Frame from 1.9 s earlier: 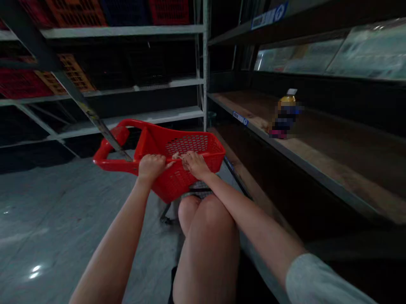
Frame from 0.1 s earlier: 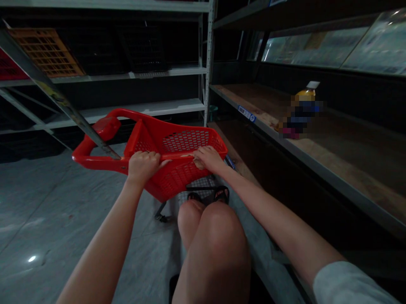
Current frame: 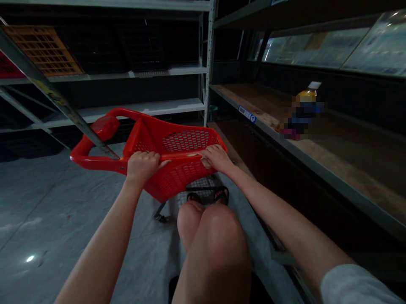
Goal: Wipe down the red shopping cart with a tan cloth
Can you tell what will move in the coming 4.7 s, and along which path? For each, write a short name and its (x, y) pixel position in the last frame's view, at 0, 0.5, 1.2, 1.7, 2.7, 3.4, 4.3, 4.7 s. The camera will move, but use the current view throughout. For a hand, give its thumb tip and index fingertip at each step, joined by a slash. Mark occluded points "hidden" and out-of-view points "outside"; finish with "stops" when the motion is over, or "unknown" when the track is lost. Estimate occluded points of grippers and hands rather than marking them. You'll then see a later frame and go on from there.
tan cloth: (206, 162) (209, 161) (209, 162) (209, 161) (208, 161) (208, 161) (208, 160) (172, 175)
right hand: (204, 157)/(201, 155) (210, 156)/(207, 154) (210, 157)/(207, 156) (210, 158)/(207, 155) (210, 158)/(207, 154) (210, 158)/(207, 154) (211, 158)/(208, 154) (168, 167)/(164, 162)

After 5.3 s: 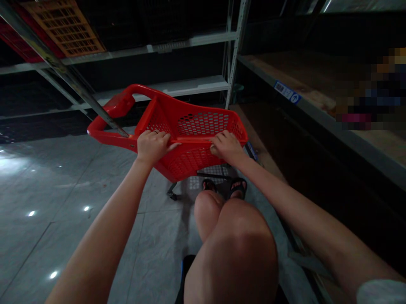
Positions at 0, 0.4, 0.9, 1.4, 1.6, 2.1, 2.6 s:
red shopping cart: (179, 139) (178, 134) (170, 133) (163, 127) (157, 127) (144, 132) (147, 141)
tan cloth: (214, 150) (221, 156) (217, 160) (213, 138) (209, 144) (184, 163) (176, 153)
left hand: (179, 142)/(167, 145) (161, 138)/(152, 139) (208, 145)/(202, 147) (181, 146)/(177, 152) (175, 148)/(171, 152) (164, 163)/(158, 166) (167, 178)/(161, 183)
right hand: (213, 145)/(211, 143) (220, 147)/(216, 145) (213, 151)/(210, 149) (211, 135)/(210, 134) (203, 138)/(202, 138) (176, 158)/(173, 157) (183, 147)/(179, 149)

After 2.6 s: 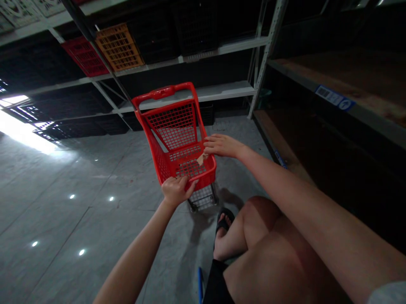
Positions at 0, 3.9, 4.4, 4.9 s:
red shopping cart: (178, 144) (240, 132) (240, 134) (238, 136)
tan cloth: (202, 157) (256, 147) hidden hidden
left hand: (194, 180)/(187, 185) (221, 153)/(213, 164) (219, 155)/(209, 165) (216, 159)/(203, 166)
right hand: (210, 152)/(206, 153) (254, 147)/(259, 143) unknown

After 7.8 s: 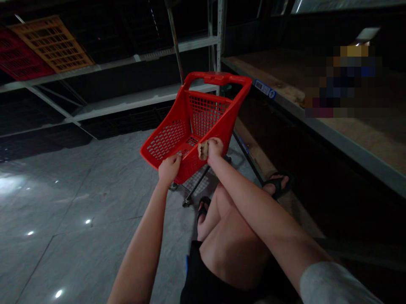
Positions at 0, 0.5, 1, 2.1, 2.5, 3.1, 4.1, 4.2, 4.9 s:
red shopping cart: (194, 131) (197, 132) (196, 131) (197, 129) (192, 130) (183, 130) stops
tan cloth: (204, 149) (198, 156) (191, 164) (178, 168) (159, 174) (185, 165) (179, 161) (189, 165) (179, 162)
left hand: (180, 155)/(181, 162) (181, 153)/(184, 161) (185, 152)/(191, 151) (172, 173)/(177, 166) (157, 175)/(158, 172) (181, 167)/(183, 160) (173, 168)/(178, 160) (190, 171)/(188, 156) (183, 170)/(188, 167)

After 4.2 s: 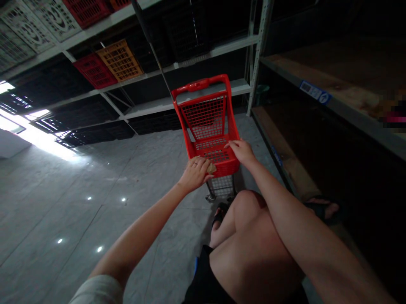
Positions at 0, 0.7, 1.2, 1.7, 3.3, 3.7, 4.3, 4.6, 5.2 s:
red shopping cart: (209, 132) (208, 131) (207, 130) (207, 131) (214, 131) (216, 128) (211, 131) (210, 132) (203, 137)
tan cloth: (210, 168) (200, 164) (214, 168) (224, 165) (206, 144) (204, 138) (237, 152) (195, 136) (188, 146)
left hand: (210, 174)/(210, 159) (204, 172)/(209, 170) (218, 174)/(219, 174) (226, 172)/(229, 169) (201, 160)/(204, 153) (201, 142)/(205, 138) (230, 154)/(235, 149) (197, 135)/(197, 134) (186, 144)/(188, 144)
right hand: (228, 142)/(223, 149) (220, 152)/(218, 159) (219, 151)/(216, 160) (228, 144)/(219, 154) (228, 147)/(226, 157) (225, 147)/(222, 159) unknown

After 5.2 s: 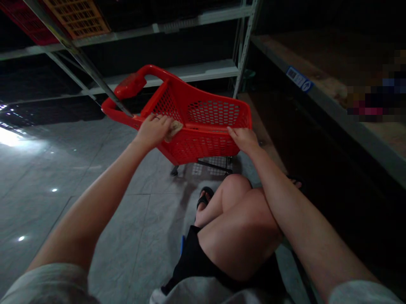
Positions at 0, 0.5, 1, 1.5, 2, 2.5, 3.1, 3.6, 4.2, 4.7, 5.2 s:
red shopping cart: (190, 120) (178, 127) (172, 132) (169, 133) (168, 135) (168, 136) (166, 135) (166, 134) (171, 135) (167, 136) (163, 135)
tan cloth: (174, 128) (210, 137) (156, 140) (201, 137) (188, 143) (229, 135) (199, 151) (192, 147) (154, 136) (186, 135) (181, 150)
left hand: (171, 126)/(174, 127) (208, 136)/(204, 136) (151, 142)/(152, 141) (194, 140)/(194, 140) (173, 142)/(166, 140) (174, 138)/(160, 145) (179, 136)/(164, 144) (178, 137)/(165, 143) (99, 136)/(94, 133) (113, 132)/(111, 141) (116, 132)/(112, 139)
right hand: (228, 128)/(229, 135) (222, 131)/(220, 134) (203, 141)/(200, 138) (207, 140)/(200, 131) (197, 144)/(190, 136) (219, 146)/(223, 138) (192, 158)/(189, 151) (185, 158)/(180, 149) (151, 155)/(140, 135) (177, 145)/(165, 133) (179, 159)/(174, 155)

